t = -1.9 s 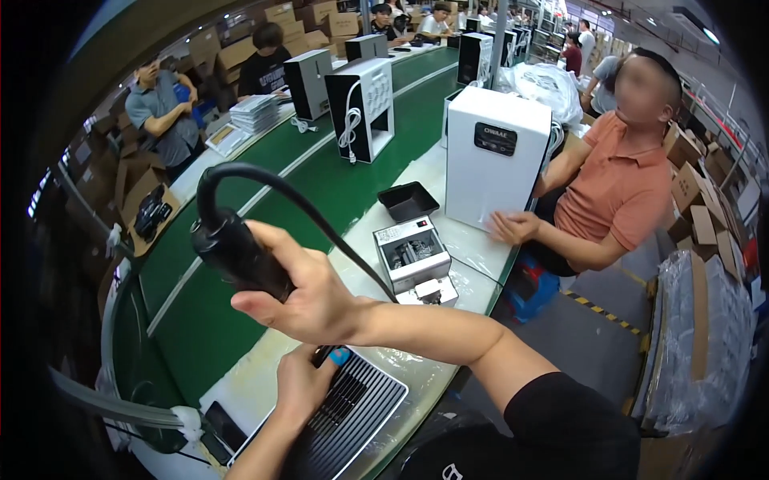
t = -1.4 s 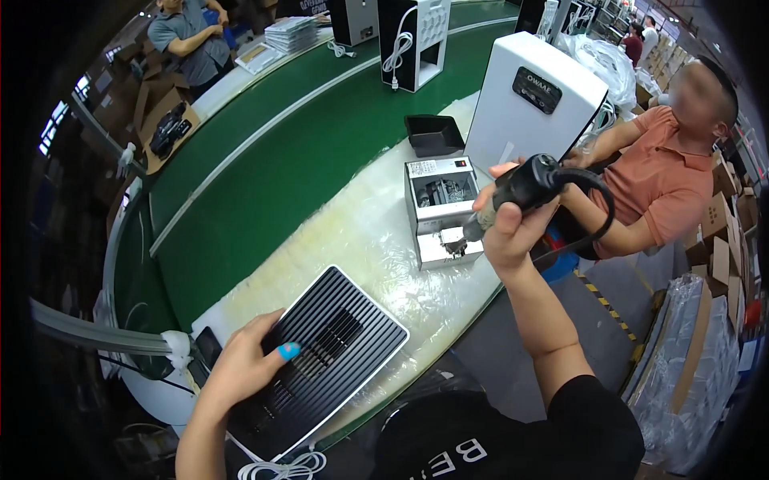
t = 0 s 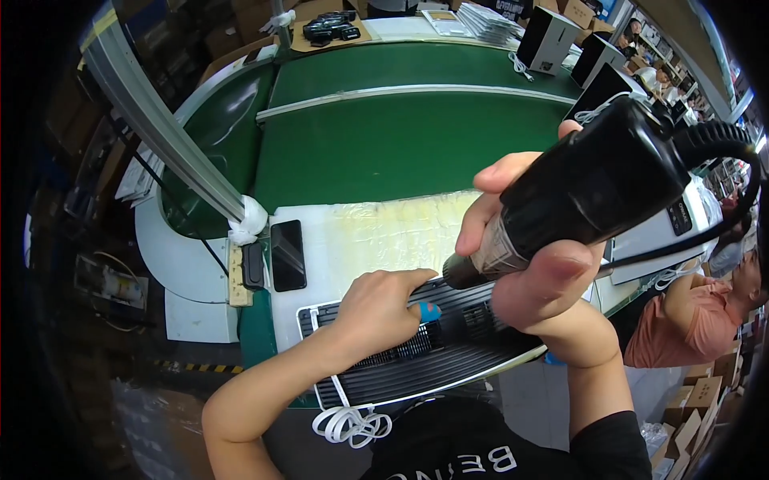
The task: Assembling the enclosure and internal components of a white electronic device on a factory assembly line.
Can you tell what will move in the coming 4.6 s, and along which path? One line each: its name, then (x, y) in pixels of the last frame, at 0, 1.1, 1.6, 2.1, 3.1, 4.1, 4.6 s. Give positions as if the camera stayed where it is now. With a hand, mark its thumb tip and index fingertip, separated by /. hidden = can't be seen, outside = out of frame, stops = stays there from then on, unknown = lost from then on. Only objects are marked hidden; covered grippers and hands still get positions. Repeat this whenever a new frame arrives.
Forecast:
black electric screwdriver: (559, 204) (657, 292) (635, 280) (551, 240) (272, 234) (658, 296) (630, 278)
white appliance with black grille: (427, 342) (448, 307) (446, 312) (441, 330) (448, 305) (443, 301) (443, 311)
left hand: (423, 306)/(434, 279) (420, 288)/(417, 256) (310, 320)/(296, 287) (351, 325)/(347, 295) (335, 325)/(331, 280) (307, 314)/(307, 287) (314, 338)/(310, 296)
right hand: (607, 252)/(563, 109) (660, 298)/(675, 273) (657, 281)/(653, 253) (656, 279)/(576, 110) (246, 293)/(291, 162) (664, 304)/(675, 278) (640, 282)/(645, 263)

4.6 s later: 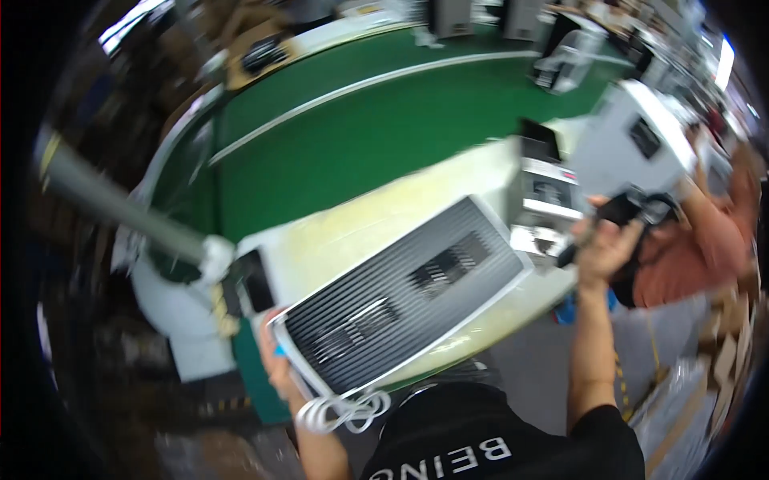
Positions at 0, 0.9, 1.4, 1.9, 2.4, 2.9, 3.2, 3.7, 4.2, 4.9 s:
black electric screwdriver: (603, 221) (235, 252) (219, 260) (639, 198) (575, 270) (553, 301) (544, 306) (551, 297) (537, 298) (485, 309)
white appliance with black grille: (399, 300) (372, 335) (379, 339) (381, 312) (415, 312) (410, 316) (397, 298) (408, 301) (401, 302) (322, 84)
left hand: (282, 347)/(276, 310) (316, 326)/(303, 301) (319, 326)/(305, 301) (311, 339)/(304, 311) (297, 324)/(311, 333) (293, 333)/(294, 340) (280, 296)/(273, 301) (298, 294)/(300, 300) (282, 305)/(285, 304) (291, 47)/(313, 11)
right hand: (615, 223)/(619, 199) (130, 339)/(172, 168) (145, 348)/(168, 195) (671, 176)/(596, 101) (590, 260)/(553, 248) (579, 285)/(537, 283) (572, 292)/(530, 289) (572, 289)/(540, 286) (558, 292)/(524, 286) (496, 287)/(466, 298)

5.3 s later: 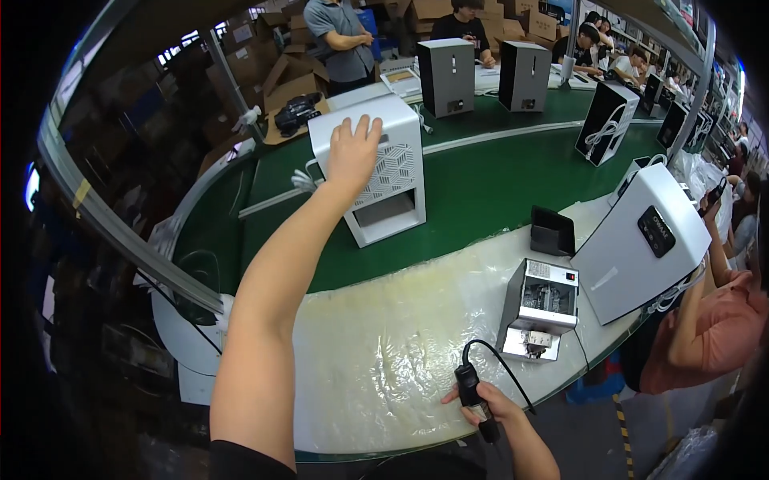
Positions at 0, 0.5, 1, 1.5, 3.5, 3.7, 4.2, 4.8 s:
black electric screwdriver: (476, 402) (469, 401) (444, 376) (367, 358) stops
white appliance with black grille: (373, 170) (385, 216) stops
white appliance with black grille: (640, 244) (640, 244) (640, 244) (640, 244) (209, 416) (201, 410) (235, 419) (289, 416)
left hand: (364, 144)/(374, 119) (379, 251)/(382, 225) (367, 328)/(375, 322) (359, 322)/(367, 318) (168, 369)/(210, 364) (171, 357)/(193, 366) (153, 420)/(169, 426) (198, 375)/(216, 379)
right hand: (484, 383)/(453, 393) (486, 383)/(455, 396) (428, 365)/(435, 364) (473, 310)/(477, 294) (212, 333)/(259, 353) (215, 367)/(228, 372) (331, 420)/(335, 398) (358, 420)/(378, 396)

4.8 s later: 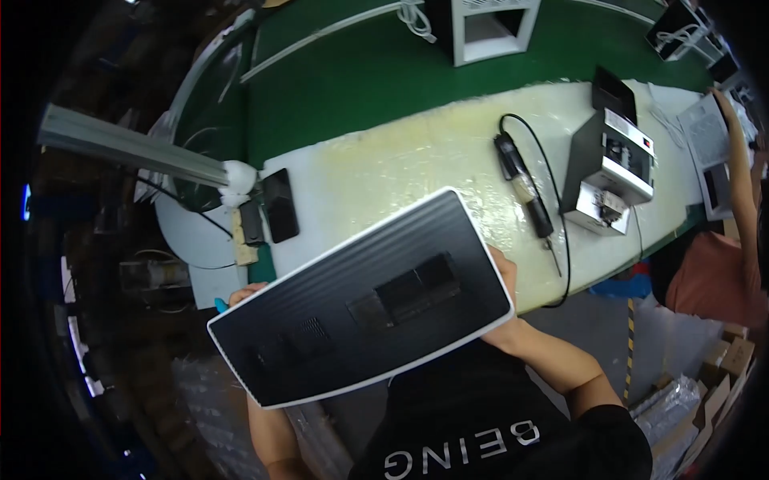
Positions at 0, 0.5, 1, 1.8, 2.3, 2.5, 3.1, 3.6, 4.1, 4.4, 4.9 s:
black electric screwdriver: (523, 187) (524, 177) (693, 276) (723, 336) (697, 333) (695, 330) (723, 299) (683, 217) (682, 400) (589, 431) (571, 428)
white appliance with black grille: (367, 306) (402, 276) (410, 266) (398, 276) (393, 279) (394, 281) (398, 274) (420, 262) (383, 282) (377, 289) (377, 293)
left hand: (222, 283)/(245, 279) (367, 300)/(372, 252) (513, 304)/(529, 261) (531, 298)/(529, 268) (534, 297)/(530, 268) (535, 301)/(533, 268) (532, 298)/(533, 262) (499, 305)/(515, 239) (427, 343)/(420, 281) stops
right hand: (447, 293)/(475, 257) (515, 182)/(527, 167) (715, 284)/(741, 258) unknown

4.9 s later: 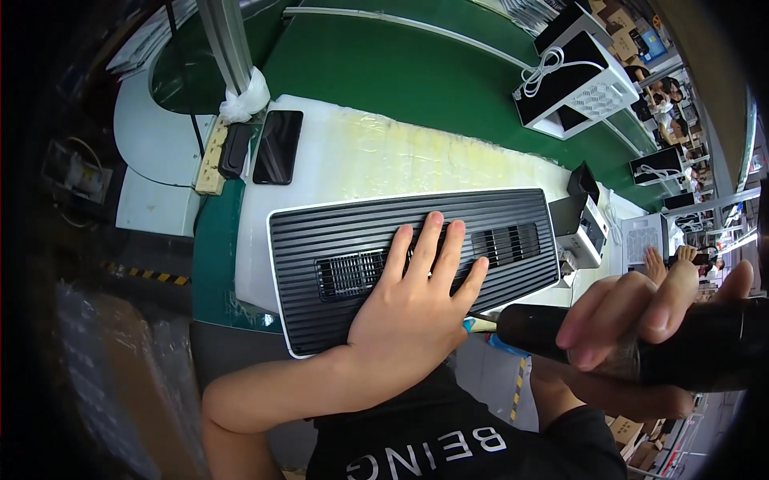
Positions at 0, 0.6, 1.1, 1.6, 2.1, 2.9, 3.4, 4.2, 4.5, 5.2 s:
black electric screwdriver: (637, 342) (645, 288) (636, 298) (622, 359) (498, 397) (663, 300) (524, 305) (620, 310) (636, 285) (680, 284)
white appliance with black grille: (421, 266) (449, 248) (463, 238) (455, 241) (410, 231) (456, 228) (418, 227) (453, 288) (476, 289) (429, 294)
left hand: (457, 327)/(483, 266) (466, 312)/(489, 255) (356, 319)/(375, 265) (378, 317)/(377, 270) (377, 316)/(382, 267) (373, 303)/(338, 254) (314, 302)/(300, 281) (351, 285)/(359, 210) (499, 278)/(505, 229) (521, 273)/(529, 250)
right hand: (664, 434)/(736, 238) (667, 282)/(678, 282) (662, 301)/(656, 267) unknown

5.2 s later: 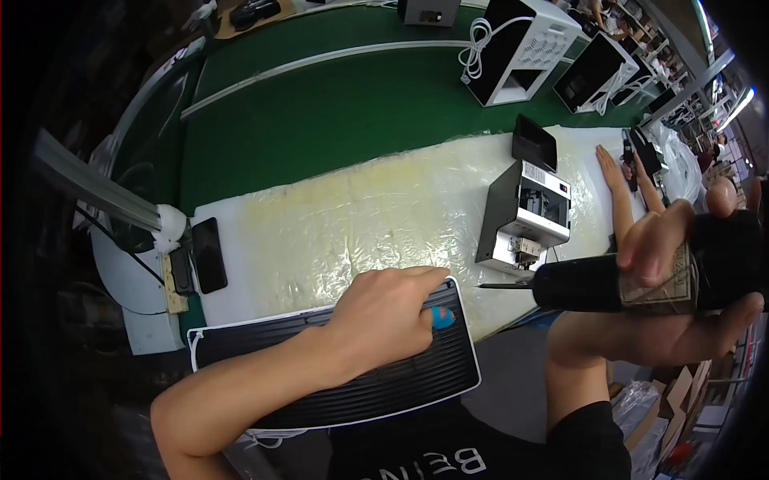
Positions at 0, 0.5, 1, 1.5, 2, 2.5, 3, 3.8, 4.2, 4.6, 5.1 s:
black electric screwdriver: (661, 276) (598, 252) (651, 252) (593, 249) (459, 295) (215, 282) (310, 187) (595, 265) (418, 267) (115, 282) (94, 307)
white appliance with black grille: (336, 360) (336, 364) (342, 356) (359, 338) (332, 346) (328, 352) (328, 356) (373, 311) (359, 327) (352, 334) (351, 338)
left hand: (430, 312)/(439, 278) (431, 308)/(442, 283) (415, 305)/(430, 272) (340, 315)/(327, 268) (318, 317)/(319, 288) (311, 311)/(317, 298) (308, 315)/(320, 294) (236, 322)/(221, 287) (272, 339)/(258, 298) (276, 340)/(263, 299) (275, 344)/(258, 304)
right hand: (726, 302)/(721, 183) (702, 309)/(671, 122) (722, 285)/(705, 158) (618, 249)/(628, 216) unknown

